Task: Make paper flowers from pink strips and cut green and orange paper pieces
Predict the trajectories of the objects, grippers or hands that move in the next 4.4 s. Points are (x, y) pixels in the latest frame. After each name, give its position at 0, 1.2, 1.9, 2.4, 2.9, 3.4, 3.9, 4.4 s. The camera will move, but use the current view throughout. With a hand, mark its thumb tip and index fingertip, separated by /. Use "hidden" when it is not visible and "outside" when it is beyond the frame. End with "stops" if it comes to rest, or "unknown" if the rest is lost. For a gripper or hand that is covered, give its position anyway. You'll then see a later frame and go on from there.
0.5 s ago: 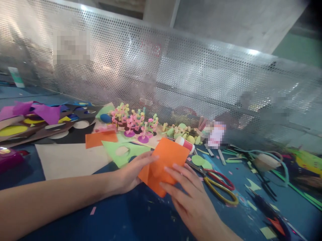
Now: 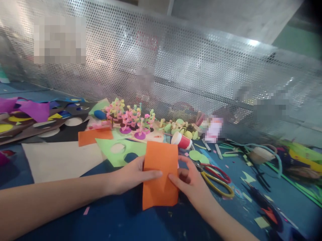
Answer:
large orange paper sheet: (161, 174) (169, 168) (174, 167) (173, 169) (174, 169) (174, 168) (173, 169) (172, 165)
left hand: (163, 173)/(168, 162) (155, 155)/(172, 165) (165, 172)/(168, 174) (165, 171)/(168, 176) (165, 169)/(168, 177) (164, 169)/(167, 177) (166, 177)/(168, 180) (165, 175)/(167, 180)
right hand: (171, 173)/(176, 159) (176, 170)/(176, 162) (184, 165)/(184, 171) (185, 167)/(184, 171) (186, 166)/(187, 173) (186, 164)/(185, 172) (197, 160)/(183, 167) (168, 177)/(168, 169)

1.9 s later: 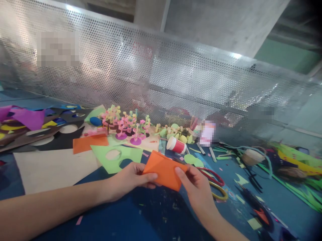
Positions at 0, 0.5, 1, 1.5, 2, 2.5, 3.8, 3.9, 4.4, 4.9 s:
large orange paper sheet: (165, 171) (165, 172) (165, 172) (166, 172) (165, 172) (164, 168) (164, 164) (163, 162) (168, 158) (172, 182)
left hand: (158, 176)/(162, 179) (158, 175)/(163, 180) (159, 174)/(162, 181) (158, 174)/(161, 181) (159, 181)/(162, 184) (159, 179)/(161, 184) (159, 179)/(161, 180) (160, 176)/(161, 176) (161, 173)/(163, 175) (151, 156)/(161, 172)
right hand: (177, 168)/(177, 175) (178, 170)/(177, 175) (179, 169)/(180, 176) (179, 168)/(178, 175) (188, 163)/(177, 170) (162, 181)/(162, 174) (165, 175)/(164, 172) (168, 172)/(166, 173) (183, 164)/(176, 170) (179, 166)/(181, 177)

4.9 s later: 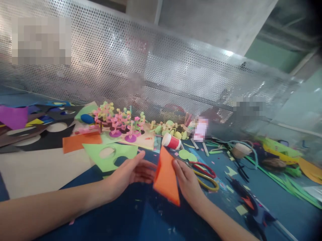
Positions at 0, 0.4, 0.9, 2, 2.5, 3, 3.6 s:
large orange paper sheet: (167, 177) (161, 183) (159, 167) (156, 171) (164, 156) (164, 168) (151, 175)
left hand: (146, 153)/(156, 168) (155, 172)/(157, 182) (152, 163)/(154, 166) (150, 159)/(154, 166) (144, 150)/(149, 151) (155, 176)/(155, 150) (146, 164)/(153, 158)
right hand: (174, 161)/(176, 172) (176, 158)/(173, 167) (170, 162)/(168, 171) (153, 199)/(161, 175) (177, 160)/(171, 158) (175, 159)/(168, 159) (209, 178)/(202, 168)

